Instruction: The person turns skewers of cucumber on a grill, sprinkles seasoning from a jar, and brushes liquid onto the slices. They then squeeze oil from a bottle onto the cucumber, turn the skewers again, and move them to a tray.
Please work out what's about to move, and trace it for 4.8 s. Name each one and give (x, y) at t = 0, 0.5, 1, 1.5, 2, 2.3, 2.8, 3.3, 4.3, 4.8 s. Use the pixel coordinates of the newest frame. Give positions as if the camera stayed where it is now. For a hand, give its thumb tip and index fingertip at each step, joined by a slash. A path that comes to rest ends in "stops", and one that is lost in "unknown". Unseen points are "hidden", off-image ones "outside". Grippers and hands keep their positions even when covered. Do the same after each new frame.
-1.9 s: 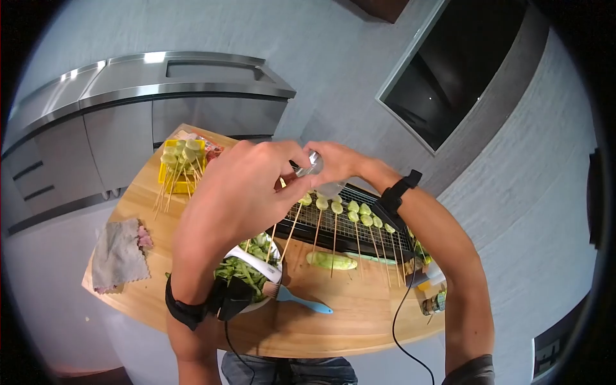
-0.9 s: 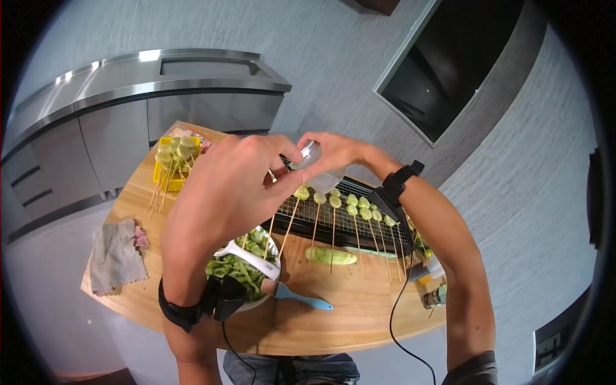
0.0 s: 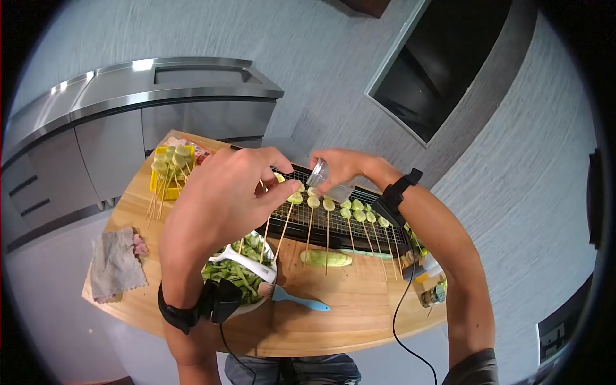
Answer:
clear shaker jar with silver lid: (330, 183) (328, 180) (345, 196) (348, 198) (362, 198) (360, 195) (357, 190) (378, 197) (376, 198) (393, 207)
left hand: (289, 185)/(280, 172) (292, 187)/(282, 175) (293, 189)/(284, 176) (297, 192)/(286, 180) (298, 194)/(288, 182) (298, 195)/(288, 182) (296, 195)/(288, 182) (301, 199)/(292, 186) (337, 245)/(327, 234) (334, 249)/(328, 235)
right hand: (319, 194)/(314, 169) (316, 193)/(313, 167) (333, 210)/(328, 184) (337, 209)/(330, 183) (351, 208)/(344, 184) (349, 210)/(344, 185) (346, 206)/(342, 179) (367, 211)/(365, 190) (366, 207)/(363, 184) (382, 214)/(379, 192)

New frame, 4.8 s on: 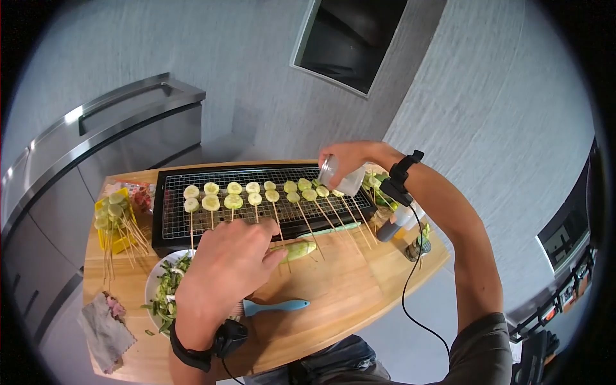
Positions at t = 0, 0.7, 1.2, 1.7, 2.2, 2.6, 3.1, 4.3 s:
clear shaker jar with silver lid: (342, 175) (345, 172) (351, 172) (355, 176) stops
left hand: (277, 254)/(268, 239) (277, 254)/(268, 238) (278, 253)/(264, 242) (273, 252)/(263, 238) (273, 252)/(263, 237) (273, 251)/(262, 238) (272, 251)/(262, 236) (267, 250)/(256, 234)
right hand: (331, 187)/(322, 163) (335, 186)/(327, 163) (342, 187)/(335, 162) (344, 186)/(338, 164) (352, 189)/(346, 165) (349, 186)/(345, 161) stops

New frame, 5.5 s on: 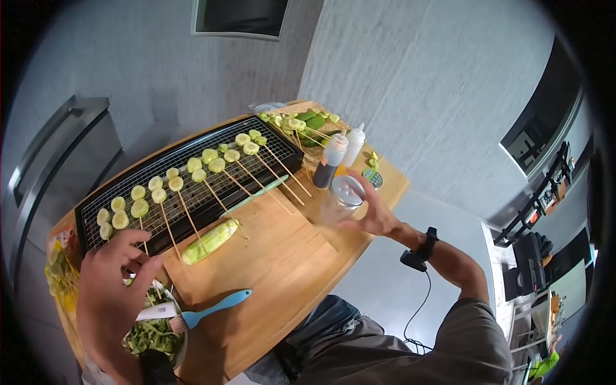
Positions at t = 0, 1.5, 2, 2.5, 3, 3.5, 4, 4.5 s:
clear shaker jar with silver lid: (342, 200) (289, 246) stops
small green-lidded spice jar: (371, 180) (155, 148) (109, 189) (108, 191) (128, 175) (132, 179) (132, 179) (154, 165)
left hand: (155, 261)/(146, 243) (71, 272)/(58, 258) (61, 275)/(53, 265) (61, 275)/(51, 264) (64, 272)/(54, 262) stops
right hand: (342, 224)/(349, 174) (156, 176)/(128, 147) (113, 212)/(96, 195) (111, 209)/(94, 194) (130, 195)/(114, 182) (134, 199)/(117, 182) (134, 197)/(116, 183) (155, 182)/(136, 173)

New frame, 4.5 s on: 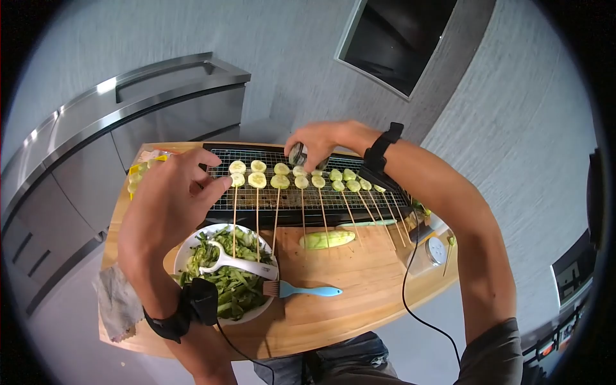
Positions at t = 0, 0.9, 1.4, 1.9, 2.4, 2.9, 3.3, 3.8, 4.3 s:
small green-lidded spice jar: (307, 157) (305, 159) (323, 163) (323, 161) (334, 157) (341, 162) (337, 168) (346, 155) (363, 162)
right hand: (308, 170)/(289, 154) (307, 172)/(289, 153) (325, 176)/(305, 159) (325, 174)/(306, 156) (332, 171)/(312, 154) (343, 175)/(323, 159) (343, 177)/(322, 162) (347, 169)/(329, 153) (364, 179)/(349, 164)

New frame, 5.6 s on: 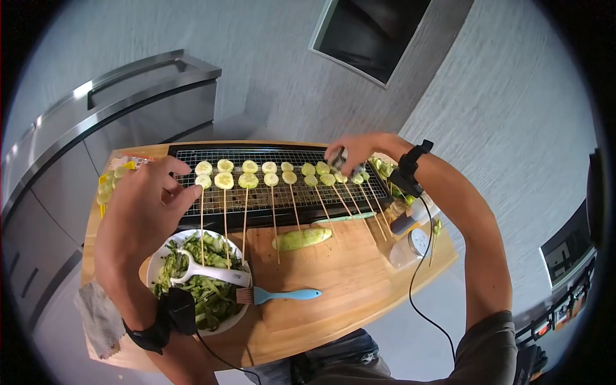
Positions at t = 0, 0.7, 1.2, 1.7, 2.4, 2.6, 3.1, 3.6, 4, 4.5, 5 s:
small green-lidded spice jar: (345, 162) (348, 159) (353, 148) (358, 159) (360, 151) (372, 145) (375, 158) (374, 157) (393, 168) (385, 161) (386, 159)
left hand: (192, 192)/(182, 173) (192, 188)/(181, 175) (192, 190)/(182, 176) (195, 190)/(184, 176) (200, 192)/(187, 177) (197, 189)/(187, 177) (203, 191)/(191, 179) stops
right hand: (348, 181)/(331, 167) (348, 171)/(330, 156) (355, 164)/(336, 148) (361, 175)/(342, 160) (359, 163)/(342, 147) (374, 160)/(356, 143) (378, 171)/(362, 156) (375, 169)/(359, 153) (395, 180)/(378, 168) (383, 171)/(369, 156) (382, 168)/(372, 154)

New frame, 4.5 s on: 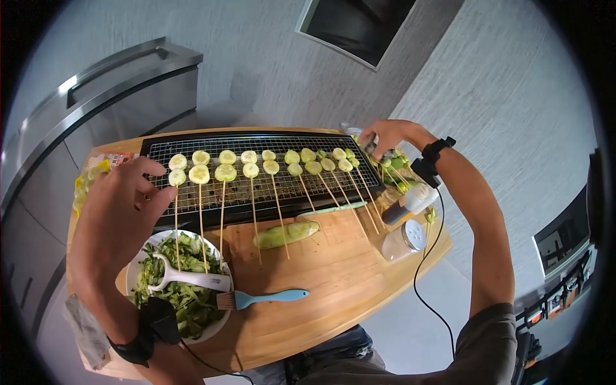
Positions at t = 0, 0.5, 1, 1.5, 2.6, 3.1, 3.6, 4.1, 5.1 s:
small green-lidded spice jar: (376, 146) (377, 145) (419, 104) (449, 225) (421, 225) (429, 224) (429, 224) (429, 224) hidden
light blue basting brush: (263, 298) (263, 298) (263, 298) (263, 298) (263, 298) (263, 298) (258, 298) (269, 282) (176, 127)
left hand: (166, 194)/(155, 180) (168, 193)/(158, 179) (161, 191)/(156, 172) (174, 197)/(169, 177) (189, 203)/(185, 182) (202, 203)/(195, 183) (163, 197)/(151, 179) (169, 197)/(155, 196) (169, 226)/(164, 218)
right hand: (374, 158)/(359, 141) (373, 155)/(362, 139) (410, 114)/(405, 84) (440, 232)/(447, 211) (414, 237)/(421, 212) (444, 230)/(442, 208) (290, 297)/(292, 279) (305, 278)/(304, 268) (168, 96)/(173, 103)

